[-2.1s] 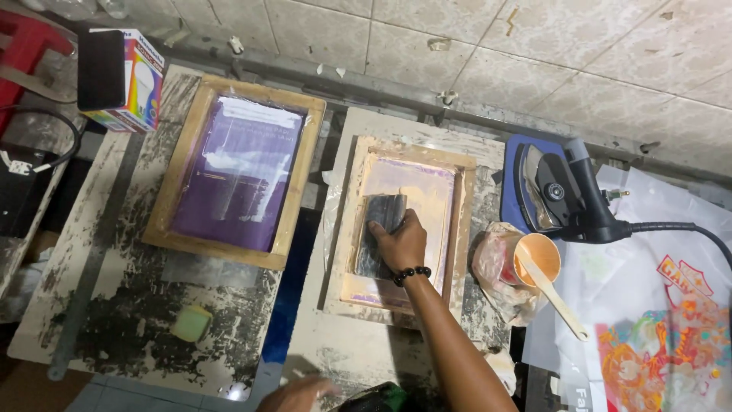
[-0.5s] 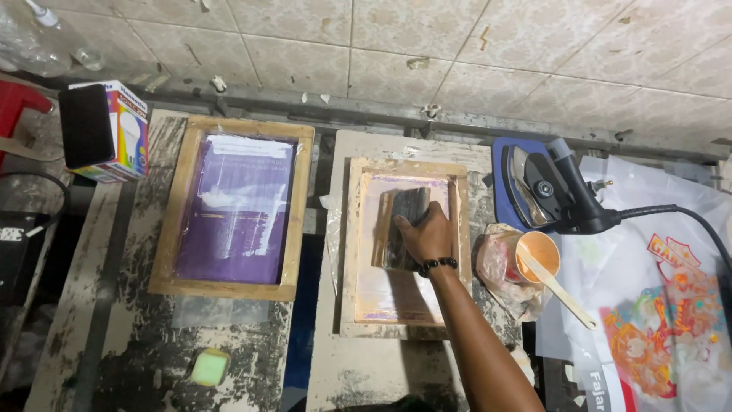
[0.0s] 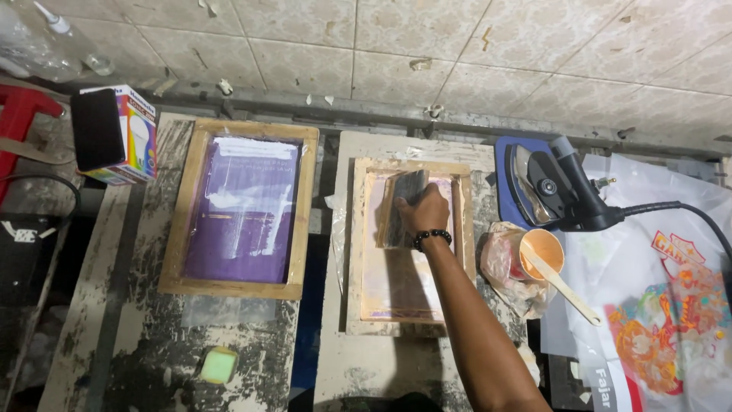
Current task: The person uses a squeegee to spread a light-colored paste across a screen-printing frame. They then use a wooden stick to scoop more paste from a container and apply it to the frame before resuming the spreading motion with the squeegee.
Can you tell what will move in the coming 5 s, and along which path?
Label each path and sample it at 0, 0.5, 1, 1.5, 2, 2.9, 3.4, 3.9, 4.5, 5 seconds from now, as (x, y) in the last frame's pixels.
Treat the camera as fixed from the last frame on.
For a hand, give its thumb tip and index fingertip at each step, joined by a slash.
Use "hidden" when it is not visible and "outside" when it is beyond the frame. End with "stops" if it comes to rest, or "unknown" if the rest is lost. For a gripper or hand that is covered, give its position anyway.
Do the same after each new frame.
dark rectangular squeegee: (403, 209) (464, 253) (436, 270) (413, 298) (409, 269) (426, 268) (393, 257) (431, 256) (395, 228) (427, 248)
right hand: (394, 204)/(417, 201) (454, 243)/(474, 239) (439, 272)/(454, 235) (408, 304)/(393, 274) (406, 276)/(396, 251) (425, 266)/(430, 251) (385, 248)/(419, 235) (421, 249)/(456, 233) (385, 222)/(406, 223) (420, 240)/(437, 232)

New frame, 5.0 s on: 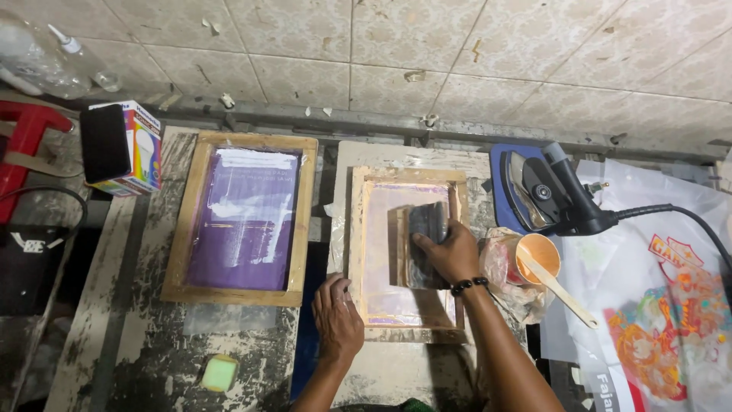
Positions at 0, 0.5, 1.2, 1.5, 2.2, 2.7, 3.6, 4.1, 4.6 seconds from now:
dark rectangular squeegee: (423, 246) (435, 263) (432, 270) (450, 254) (415, 192) (411, 215) (415, 209) (413, 246) (414, 237)
left hand: (345, 295)/(350, 283) (413, 321)/(416, 311) (416, 305)/(418, 292) (436, 329)/(433, 330) (375, 287)/(375, 277) stops
right hand: (416, 238)/(432, 230) (439, 275)/(428, 261) (444, 297)/(467, 283) (458, 254)/(457, 247) (420, 196)/(414, 196) (413, 214)/(411, 216) (418, 207)/(414, 207) (416, 243)/(417, 245) (412, 230)/(410, 230)

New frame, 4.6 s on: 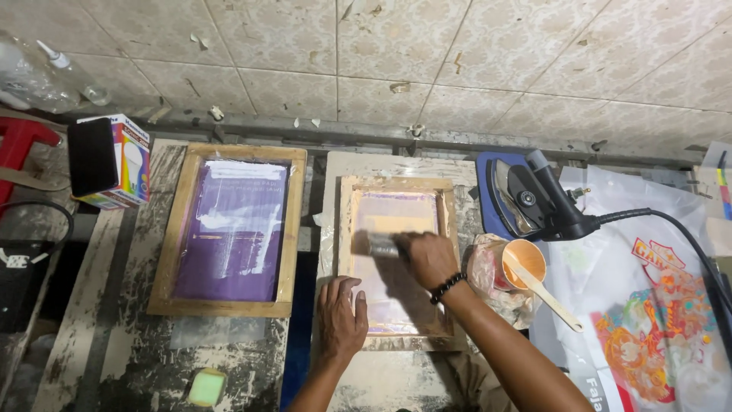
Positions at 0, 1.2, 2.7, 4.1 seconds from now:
dark rectangular squeegee: (401, 246) (400, 265) (395, 232) (396, 265)
right hand: (399, 239)/(398, 239) (400, 267)/(395, 257) (396, 231)/(397, 231) (395, 260)/(398, 263)

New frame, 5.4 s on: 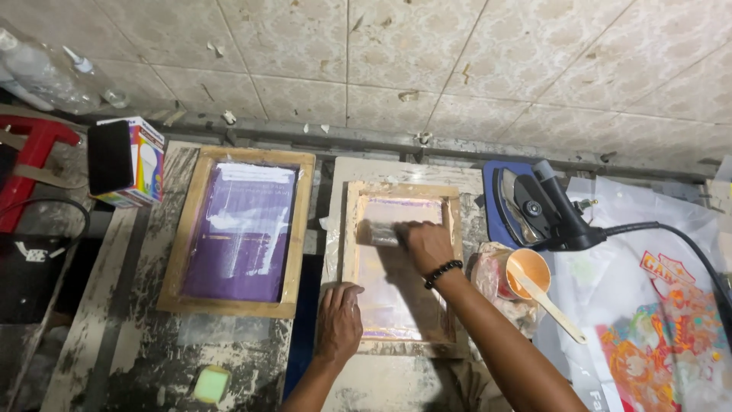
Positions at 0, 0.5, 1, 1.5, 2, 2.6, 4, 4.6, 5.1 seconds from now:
dark rectangular squeegee: (401, 235) (403, 215) (406, 267) (404, 257) (398, 272) (401, 274) (401, 215) (403, 237) (399, 214)
left hand: (352, 301)/(362, 293) (352, 302)/(362, 294) (352, 301)/(361, 293) (352, 302)/(362, 294) (351, 300)/(361, 293) (352, 303)/(362, 295) (352, 301)/(361, 296) (367, 304)/(357, 313) (356, 300)/(353, 306)
right hand: (401, 230)/(397, 231) (409, 217)/(412, 222) (411, 264)/(413, 267) (406, 250)/(406, 255) (400, 270)/(399, 265) (405, 266)/(410, 273) (402, 218)/(407, 221) (413, 244)/(401, 236) (399, 217)/(407, 223)

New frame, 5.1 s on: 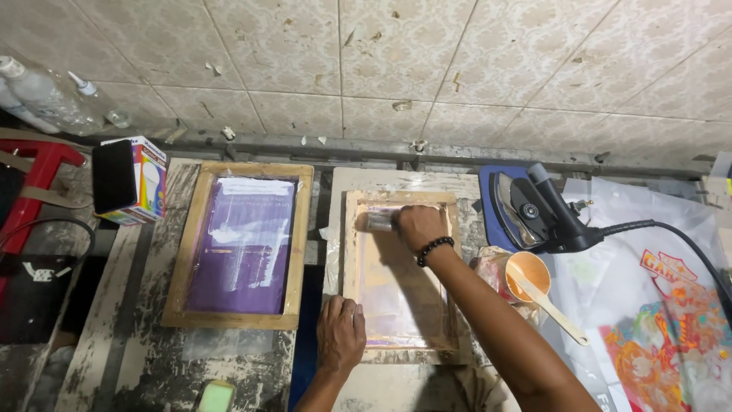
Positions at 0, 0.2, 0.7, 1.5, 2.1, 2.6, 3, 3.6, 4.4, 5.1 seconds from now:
dark rectangular squeegee: (398, 221) (394, 248) (401, 241) (401, 272) (399, 285) (394, 243) (404, 251) (405, 221) (401, 276) (396, 292)
right hand: (399, 224)/(407, 230) (392, 251)/(399, 253) (408, 248)/(401, 235) (401, 272)/(409, 278) (407, 285)/(401, 280) (395, 246)/(400, 249) (403, 252)/(410, 256) (404, 223)/(411, 228) (401, 292)/(399, 272) (385, 316)/(406, 301)

